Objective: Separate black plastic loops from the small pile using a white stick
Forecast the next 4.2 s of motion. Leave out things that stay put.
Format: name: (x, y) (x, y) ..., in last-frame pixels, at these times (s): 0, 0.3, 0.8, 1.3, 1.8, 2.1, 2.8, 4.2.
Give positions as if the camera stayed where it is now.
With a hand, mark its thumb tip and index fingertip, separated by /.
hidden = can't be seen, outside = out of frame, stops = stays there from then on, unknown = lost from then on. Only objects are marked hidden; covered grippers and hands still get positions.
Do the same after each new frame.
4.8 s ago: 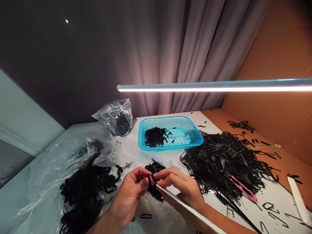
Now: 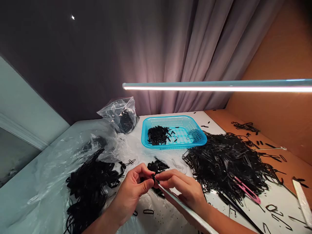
white stick: (188, 209) (187, 211) (197, 208) (192, 209) (194, 208) (195, 207) (177, 217) (200, 191)
black plastic loop: (154, 179) (154, 180) (154, 182) (154, 183) (154, 185) (152, 180) (153, 182) hidden
left hand: (155, 180)/(152, 179) (155, 180)/(150, 181) (155, 181)/(147, 182) (154, 181)/(146, 182) (156, 182)/(147, 184) (154, 179)/(147, 180) (154, 177)/(148, 179) (144, 172)/(143, 174)
right hand: (164, 190)/(163, 189) (163, 191)/(162, 190) (165, 186)/(164, 185) (163, 194)/(162, 191) (164, 195)/(158, 197) (166, 185)/(163, 183) (163, 191)/(157, 191) (168, 171)/(173, 175)

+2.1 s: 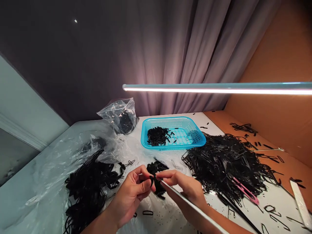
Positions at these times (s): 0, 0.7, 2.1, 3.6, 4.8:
white stick: (195, 207) (177, 217) (199, 191) (191, 216) (182, 210)
left hand: (153, 179)/(146, 181) (154, 178)/(148, 180) (144, 173)/(143, 175) (151, 176)/(147, 178) (150, 176)/(148, 180)
right hand: (165, 186)/(163, 184) (163, 191)/(157, 192) (168, 172)/(172, 176) (160, 193)/(161, 193) (161, 194)/(161, 194)

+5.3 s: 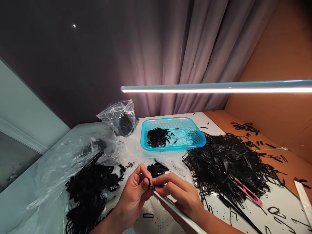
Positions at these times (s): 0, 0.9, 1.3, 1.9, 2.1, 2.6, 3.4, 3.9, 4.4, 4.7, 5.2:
white stick: (180, 214) (185, 208) (182, 209) (204, 184) (198, 179) (200, 183) (191, 205) (181, 210) (174, 214) (189, 208) (182, 213)
black plastic loop: hidden hidden hidden hidden hidden hidden (149, 179) (151, 183) stops
left hand: (148, 179)/(147, 183) (148, 177)/(146, 183) (150, 176)/(148, 182) (139, 165)/(144, 169) (148, 180)/(150, 184) (147, 173)/(146, 177) (149, 176)/(149, 178) (151, 179)/(150, 178) (152, 180)/(148, 183) (153, 181)/(146, 185) (151, 179)/(145, 183)
right hand: (160, 196)/(159, 196) (162, 190)/(160, 189) (162, 192)/(165, 196) (171, 169)/(173, 175) (167, 171)/(170, 174) (168, 174)/(169, 176) (162, 185)/(165, 188) (160, 191)/(160, 196) (160, 193)/(154, 193) (163, 186)/(160, 178) (161, 194)/(162, 197)

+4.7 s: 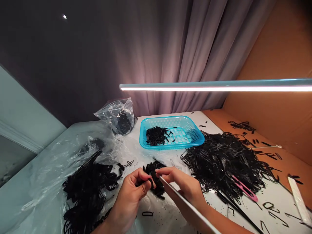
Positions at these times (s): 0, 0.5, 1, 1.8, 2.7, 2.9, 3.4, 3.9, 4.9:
white stick: (189, 205) (182, 210) (175, 212) (194, 179) (198, 190) (196, 196) (187, 209) (178, 212) (181, 210)
black plastic loop: hidden hidden hidden hidden (148, 172) (149, 174) (151, 179) stops
left hand: (153, 179)/(146, 184) (151, 177)/(145, 181) (151, 177)/(143, 181) (139, 167)/(141, 172) (148, 168)/(152, 163) (149, 170)/(152, 169) (151, 173)/(148, 175) (152, 175)/(146, 180) (149, 173)/(146, 177)
right hand: (163, 184)/(159, 176) (161, 192)/(162, 195) (160, 190)/(155, 187) (168, 169)/(171, 173) (165, 176)/(167, 179) (164, 179)/(165, 183) (159, 190)/(160, 190) (161, 184)/(156, 180) (160, 190)/(157, 190)

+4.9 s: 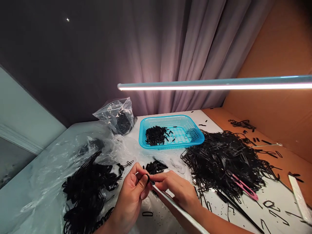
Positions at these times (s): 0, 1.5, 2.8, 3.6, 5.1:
white stick: (180, 210) (172, 213) (183, 189) (187, 203) hidden
black plastic loop: hidden hidden hidden (150, 176) (151, 184)
left hand: (148, 173)/(145, 177) (151, 175)/(145, 178) (144, 168)/(149, 171) (148, 173)/(150, 174) (152, 179)/(151, 184)
right hand: (159, 191)/(156, 190) (160, 189)/(155, 190) (165, 179)/(163, 180) (162, 185)/(163, 188) (163, 198)/(157, 200)

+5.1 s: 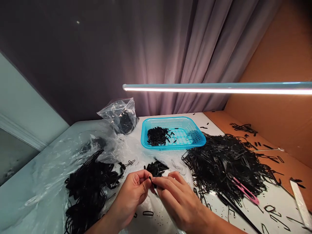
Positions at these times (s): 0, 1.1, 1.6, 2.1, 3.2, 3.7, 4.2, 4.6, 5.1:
white stick: hidden (187, 209) (182, 212) (183, 211) (185, 184) (186, 170) (192, 202) (186, 208) (179, 218)
black plastic loop: hidden hidden hidden hidden hidden (155, 177) (151, 179) (152, 182) (153, 183)
left hand: (154, 178)/(153, 183) (155, 183)/(155, 188) (153, 182)/(155, 186) (153, 181)/(155, 187) (143, 165)/(143, 182) (156, 177)/(157, 169) (151, 173)/(151, 176) (153, 176)/(150, 182) (154, 178)/(150, 185)
right hand: (165, 197)/(159, 199) (165, 192)/(163, 195) (164, 192)/(163, 196) (162, 193)/(162, 195) (169, 177)/(169, 180) (164, 179)/(169, 181) (164, 183)/(167, 186) (161, 191)/(163, 192) (162, 190)/(160, 195)

